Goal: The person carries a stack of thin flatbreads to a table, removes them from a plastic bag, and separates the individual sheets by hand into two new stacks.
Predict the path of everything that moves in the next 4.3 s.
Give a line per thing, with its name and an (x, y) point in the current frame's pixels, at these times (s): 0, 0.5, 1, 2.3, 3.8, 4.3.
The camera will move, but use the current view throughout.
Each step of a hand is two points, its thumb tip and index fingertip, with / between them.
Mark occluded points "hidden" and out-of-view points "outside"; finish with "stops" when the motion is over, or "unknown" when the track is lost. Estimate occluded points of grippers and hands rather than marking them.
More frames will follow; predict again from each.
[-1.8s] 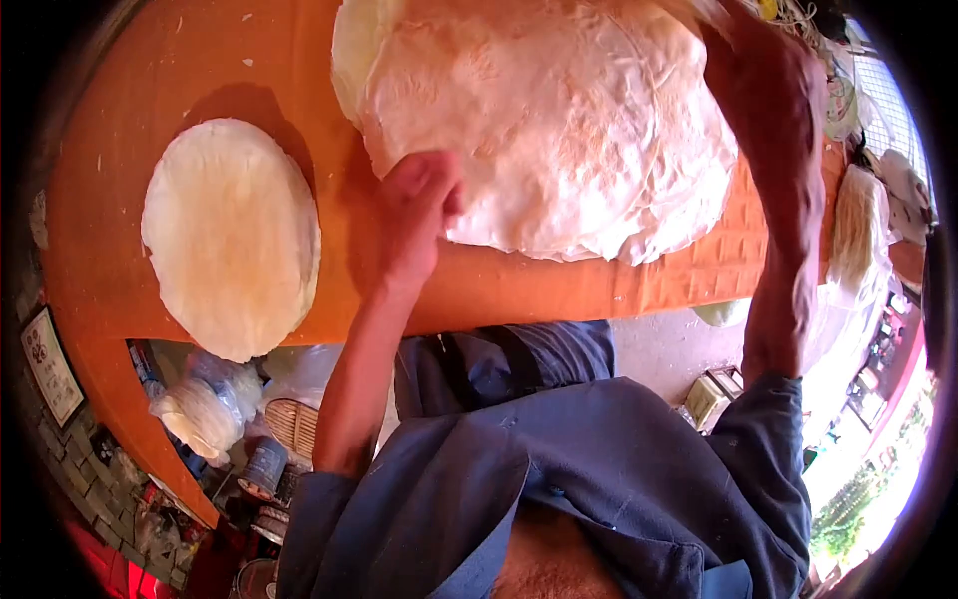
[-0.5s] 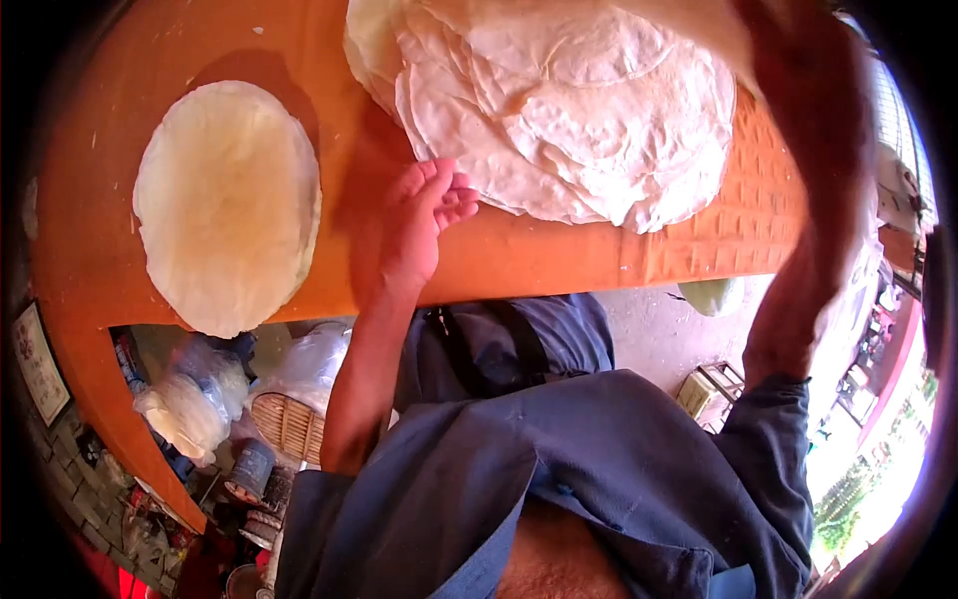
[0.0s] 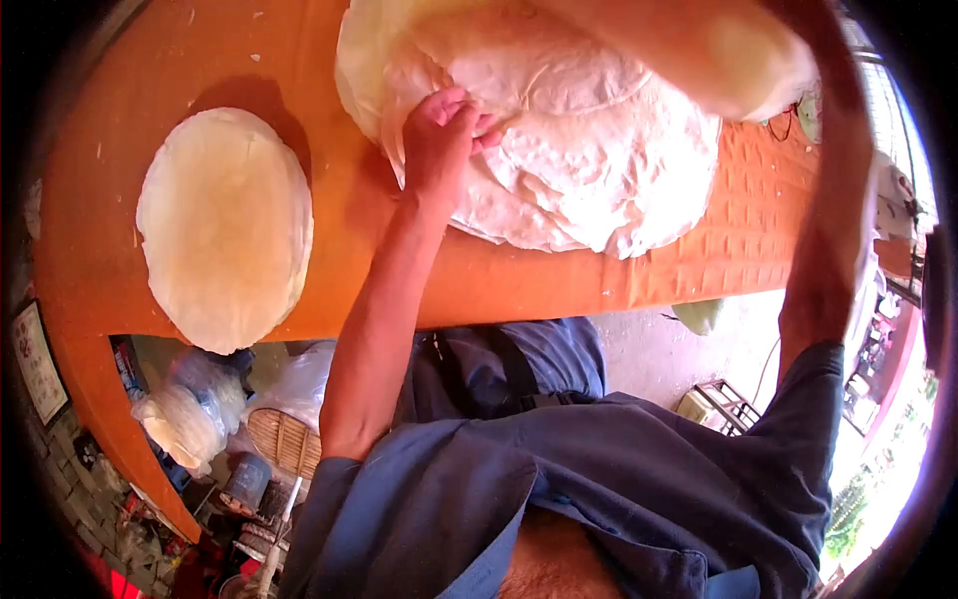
bunch of thin round flatbreads: (689, 45) (549, 13) (537, 9) (496, 47) (455, 158) (257, 210)
left hand: (476, 102)/(475, 98) (480, 76)/(477, 78) (482, 52)/(494, 58) (288, 137)/(333, 97) (357, 232)/(341, 207) (166, 275)/(158, 257)

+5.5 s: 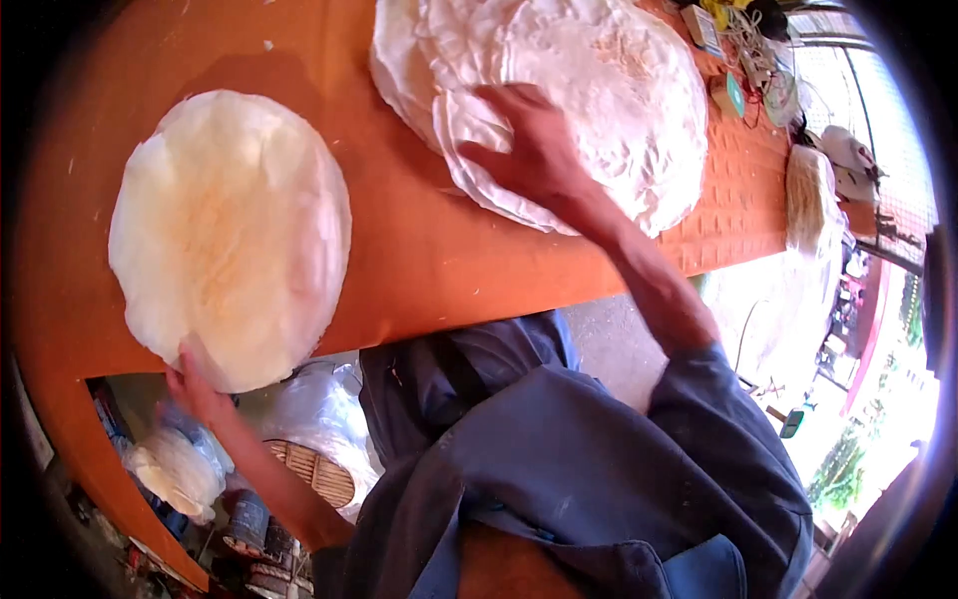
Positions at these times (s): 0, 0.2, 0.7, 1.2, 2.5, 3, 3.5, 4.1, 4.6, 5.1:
bunch of thin round flatbreads: (584, 97) (584, 97) (730, 91) (621, 104) (609, 105) (609, 112) (588, 82) (601, 80) (602, 94) (664, 74)
left hand: (179, 349)/(183, 345) (152, 371)/(142, 368) (547, 190)/(537, 178) (550, 169)/(547, 167) (545, 160)/(533, 158) (542, 154)/(535, 155) (570, 123)/(570, 129) (548, 144)/(538, 145) (575, 133)/(558, 129) (564, 162)/(551, 157)
right hand: (467, 144)/(475, 92) (611, 187)/(619, 147) (758, 108)/(752, 92) (636, 170)/(633, 165) (629, 161)/(621, 153) (608, 175)/(608, 158) (682, 124)/(680, 122) (638, 126)/(628, 118) (596, 161)/(608, 126) (692, 87)/(690, 87)

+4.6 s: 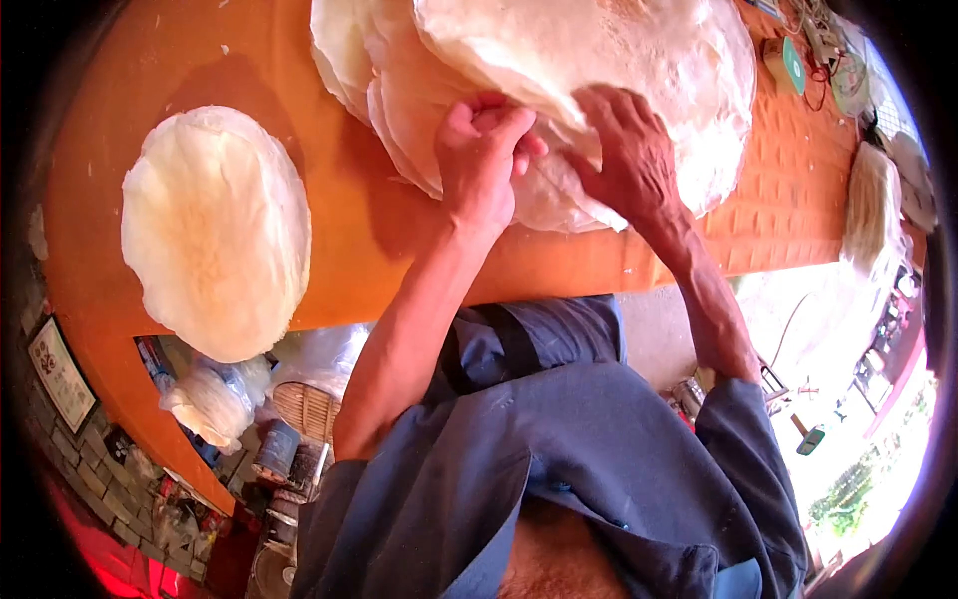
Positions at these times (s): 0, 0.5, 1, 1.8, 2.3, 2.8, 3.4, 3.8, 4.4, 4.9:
bunch of thin round flatbreads: (584, 52) (670, 25) (642, 77) (644, 83) (680, 3) (554, 18) (527, 20) (510, 22) outside (529, 55)
left hand: (525, 113)/(509, 106) (516, 149)/(510, 139) (576, 174)/(581, 188) (583, 143)/(606, 146) (474, 122)/(482, 109) (474, 96)/(482, 90) (446, 140)/(453, 130) (473, 121)/(484, 116) (461, 126)/(478, 111) (430, 184)/(428, 169)
right hand: (569, 144)/(585, 98) (709, 45)/(706, 45) (715, 171)/(693, 129) (659, 181)/(654, 169) (659, 39)/(635, 15) (563, 77)/(548, 62) outside (554, 70)/(546, 61) (620, 8)/(620, 9) (574, 132)/(564, 129)

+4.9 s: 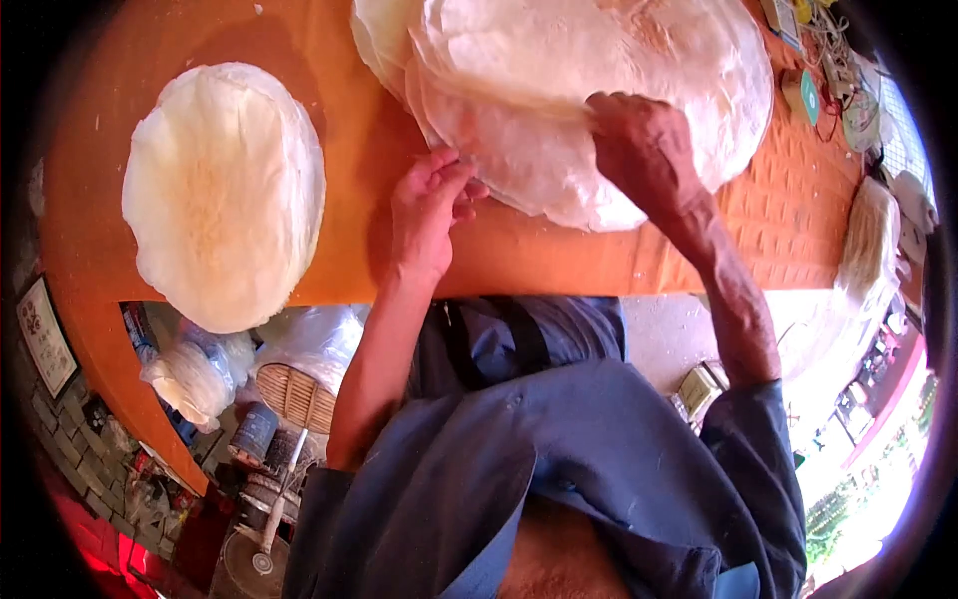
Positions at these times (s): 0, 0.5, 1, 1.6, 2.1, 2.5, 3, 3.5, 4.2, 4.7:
bunch of thin round flatbreads: (576, 52) (590, 82) (589, 87) (646, 44) (710, 115) (746, 186) (793, 252) (808, 274) (782, 237) (835, 100)
torn thin flatbread: hidden hidden hidden hidden hidden (563, 164) (616, 186) (645, 194) (571, 102) (515, 110)
left hand: (459, 164)/(457, 151) (444, 144)/(445, 136) (442, 121)/(472, 108) (451, 153)/(450, 138) (460, 72)/(441, 50) (526, 86)/(548, 100) (625, 102)/(637, 105) (684, 129)/(685, 124) (482, 83)/(482, 71) (392, 148)/(404, 127)
right hand: (609, 132)/(601, 127) (591, 180)/(590, 172) (545, 183)/(546, 144) (708, 130)/(703, 103) (800, 148)/(784, 95) (879, 176)/(837, 113) (919, 264)/(895, 170) unknown

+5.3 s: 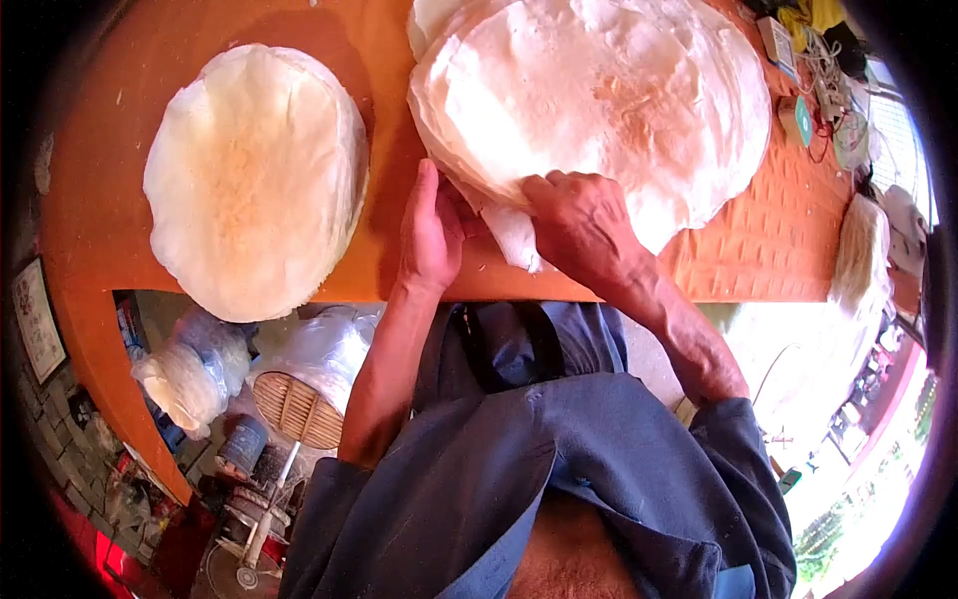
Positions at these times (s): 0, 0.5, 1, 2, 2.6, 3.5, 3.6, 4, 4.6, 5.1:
bunch of thin round flatbreads: (584, 105) (582, 127) (571, 116) (522, 108) (498, 104) (238, 202) (238, 205) (251, 177) (262, 169) (262, 169)
bunch of thin round flatbreads: hidden hidden hidden hidden hidden (623, 95) (623, 95) (623, 95) (623, 95) (718, 81)
left hand: (437, 163)/(462, 146) (455, 178)/(458, 155) (469, 174)/(461, 154) (410, 145)/(405, 133) (303, 127)/(298, 111) (170, 291)/(183, 265) (168, 292)/(183, 263) (177, 295)/(191, 264) (324, 312)/(336, 303) (524, 172)/(554, 173)
right hand: (539, 216)/(541, 205) (691, 166)/(723, 148) (635, 124)/(672, 96) (656, 89)/(646, 87) outside (278, 109)/(317, 69) (276, 109)/(317, 71) (304, 123)/(351, 91) (629, 210)/(632, 169) (751, 175)/(752, 170)

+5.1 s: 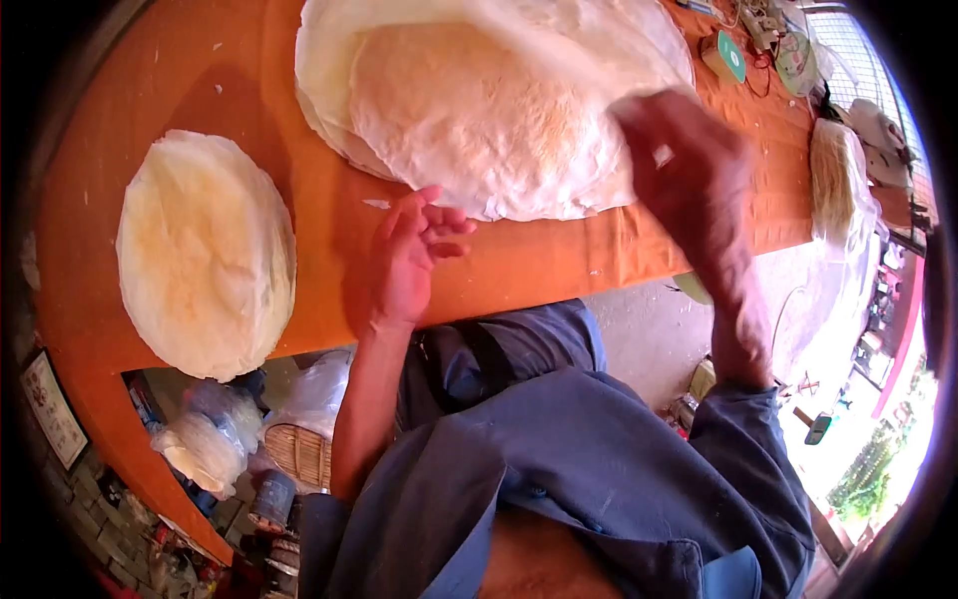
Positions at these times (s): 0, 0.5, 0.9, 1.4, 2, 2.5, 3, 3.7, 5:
bunch of thin round flatbreads: (576, 42) (522, 103) (523, 101) (512, 99) (501, 110) (526, 60) (510, 94) (601, 40) (513, 92)
left hand: (398, 207)/(437, 196) (436, 170)/(458, 145) (470, 170)/(473, 157) (424, 180)/(421, 167) (368, 187)/(403, 161) (401, 184)/(410, 174) (442, 199)/(454, 194) (457, 168)/(468, 157) (465, 160)/(473, 142)
right hand: (620, 132)/(618, 126) (505, 212)/(517, 166) (492, 204)/(500, 155) (593, 94)/(589, 89) (517, 213)/(515, 203) (583, 87)/(569, 82) (536, 172)/(527, 165) (616, 67)/(605, 60) (517, 160)/(513, 143)

